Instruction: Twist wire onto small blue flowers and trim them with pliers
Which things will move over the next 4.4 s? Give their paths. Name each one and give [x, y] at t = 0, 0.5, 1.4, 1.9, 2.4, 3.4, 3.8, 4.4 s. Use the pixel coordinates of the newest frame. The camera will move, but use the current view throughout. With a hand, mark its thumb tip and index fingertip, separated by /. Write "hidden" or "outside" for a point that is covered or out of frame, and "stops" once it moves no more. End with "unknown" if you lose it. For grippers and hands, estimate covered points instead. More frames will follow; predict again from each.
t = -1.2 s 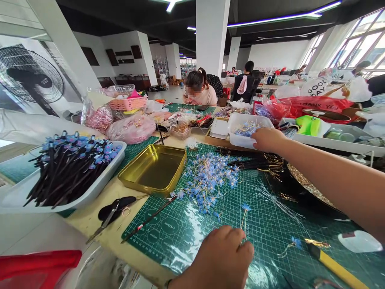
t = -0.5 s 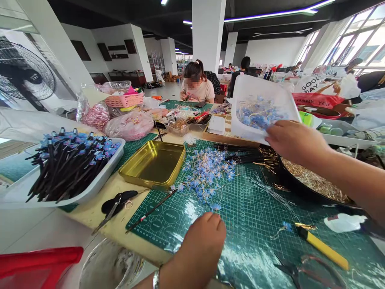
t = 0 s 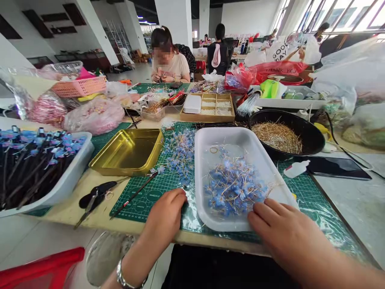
small bunch of blue wired flowers: hidden hidden [254, 138] [271, 123] [275, 128] [242, 138] [239, 135] [212, 126]
left hand: [175, 201]/[187, 201] [191, 173]/[200, 178] [208, 152]/[214, 152] [225, 145]/[233, 145] [231, 151]/[228, 151] [230, 140]/[228, 133] [229, 135]/[223, 128] [198, 125]/[200, 121]
right hand: [262, 224]/[250, 222] [265, 157]/[251, 153] [238, 146]/[244, 148] [266, 122]/[257, 123] [262, 122]/[262, 127] [229, 134]/[233, 131] [239, 113]/[232, 128] [205, 127]/[204, 116]

